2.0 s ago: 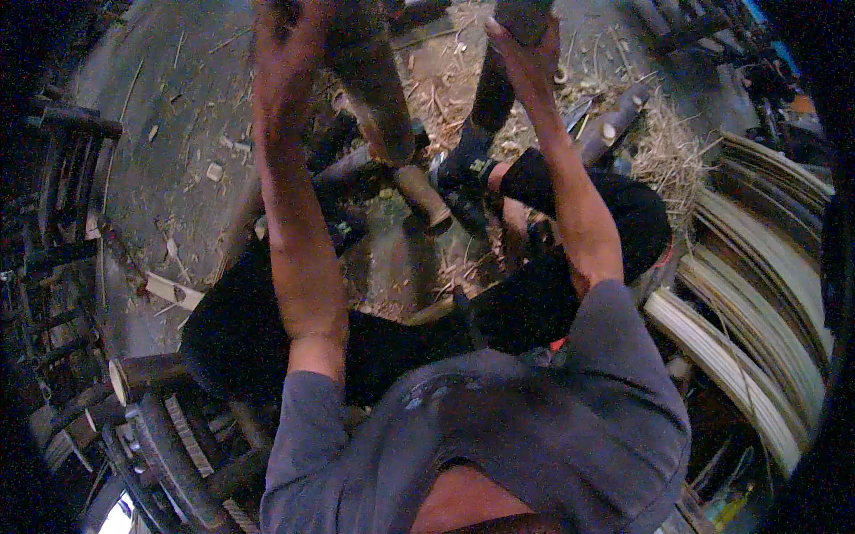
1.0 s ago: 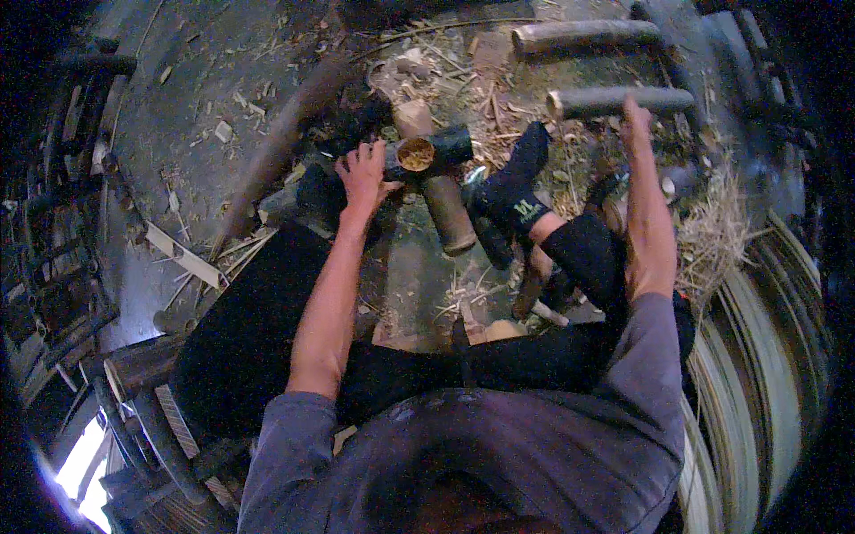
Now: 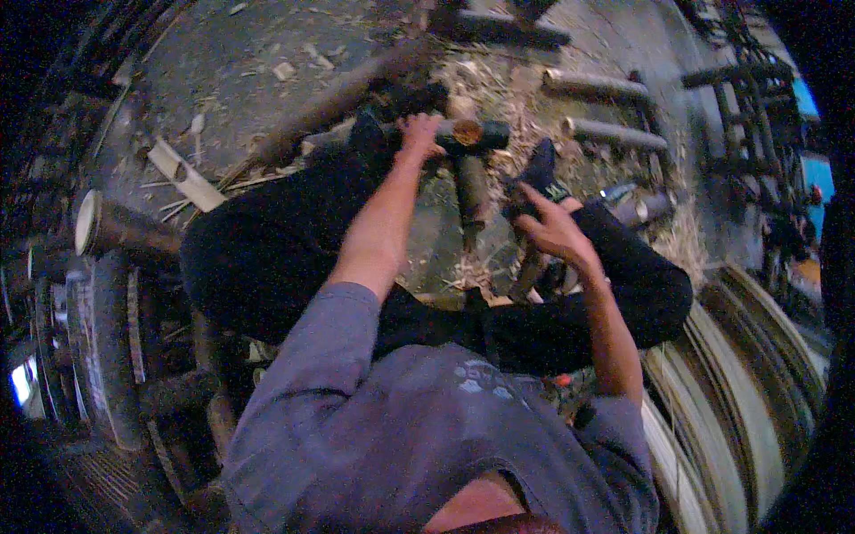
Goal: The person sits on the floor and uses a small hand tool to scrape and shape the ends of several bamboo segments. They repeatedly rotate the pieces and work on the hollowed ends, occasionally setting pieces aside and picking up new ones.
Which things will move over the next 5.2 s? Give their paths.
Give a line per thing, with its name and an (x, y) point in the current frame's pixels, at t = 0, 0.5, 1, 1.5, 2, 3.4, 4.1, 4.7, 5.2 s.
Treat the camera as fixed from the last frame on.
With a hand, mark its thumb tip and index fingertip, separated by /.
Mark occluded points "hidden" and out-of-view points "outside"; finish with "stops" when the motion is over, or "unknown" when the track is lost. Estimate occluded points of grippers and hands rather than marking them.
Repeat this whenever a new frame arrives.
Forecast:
dark bamboo pole with round holes: (419, 133) (402, 143) (382, 116) (397, 135) (395, 133) (404, 145) stops
carving knife with thick black handle: (521, 211) (750, 280) (663, 324) (647, 314) (691, 330) (476, 161) (501, 138) (455, 177) (415, 150)
left hand: (436, 153)/(433, 119) (435, 152)/(432, 124) (407, 139)/(409, 107) (410, 150)/(409, 115) (417, 155)/(414, 117) (496, 154)/(476, 171) (482, 116)/(486, 138) (449, 147)/(439, 170) (450, 138)/(424, 147)
right hand: (520, 218)/(521, 182) (751, 302)/(751, 272) (656, 334)/(671, 329) (641, 307)/(641, 303) (697, 333)/(700, 327) (476, 178)/(483, 162) (497, 152)/(486, 130) (437, 178)/(446, 149) (416, 131)/(418, 127)

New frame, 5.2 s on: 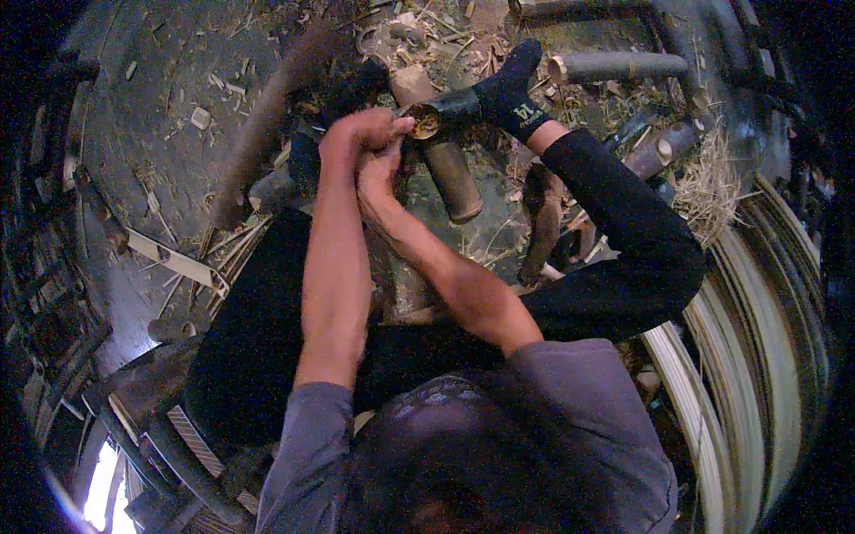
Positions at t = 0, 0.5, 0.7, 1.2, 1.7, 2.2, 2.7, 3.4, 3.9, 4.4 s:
carving knife with thick black handle: (385, 144) (485, 138) (489, 104) (385, 129) (510, 185) (470, 4) (403, 69) (421, 64) (485, 75) (408, 76)
left hand: (426, 119)/(399, 131) (473, 106)/(473, 136) (448, 83)/(469, 102) (385, 77)/(365, 80) (399, 59)/(387, 58) (357, 18)/(381, 15) (341, 29)/(355, 29) (368, 9)/(379, 14) (501, 17)/(504, 18) outside/(433, 0)
right hand: (381, 120)/(386, 109) (477, 155)/(470, 128) (477, 127)/(461, 105) (400, 106)/(412, 105) (517, 214)/(514, 155) outside (364, 41)/(372, 32) (394, 25)/(395, 19) (493, 43)/(499, 31) (426, 13)/(423, 4)

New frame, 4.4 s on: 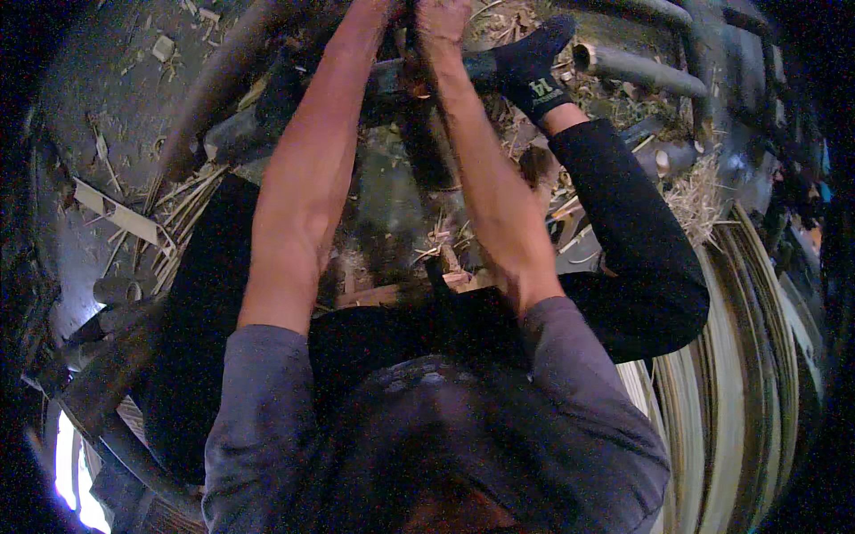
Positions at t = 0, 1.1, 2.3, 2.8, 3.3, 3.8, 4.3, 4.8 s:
carving knife with thick black handle: (407, 27) (359, 87) (421, 22) (491, 79) (401, 44) (403, 28) (497, 71) (369, 49)
left hand: outside (295, 39)/(292, 34) outside (571, 67)/(566, 63) outside outside (571, 51)/(565, 46) (316, 17)/(304, 16)
right hand: outside (322, 42)/(315, 44) outside (546, 71)/(529, 46) outside/(377, 5) outside (557, 49)/(526, 26) (341, 30)/(332, 36)

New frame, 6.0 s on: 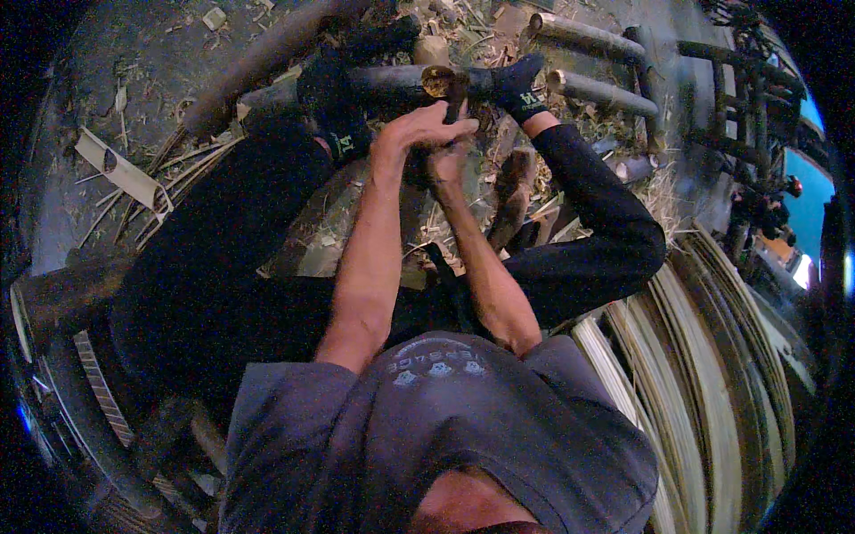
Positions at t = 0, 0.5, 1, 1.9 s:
carving knife with thick black handle: (452, 117) (471, 117) (471, 120) (389, 119)
left hand: (480, 130)/(446, 116) (477, 95)/(466, 118) (456, 83)/(447, 108) (400, 71)/(402, 44)
right hand: (430, 130)/(468, 99) (465, 125)/(465, 100) (455, 122)/(448, 102) (394, 102)/(421, 80)

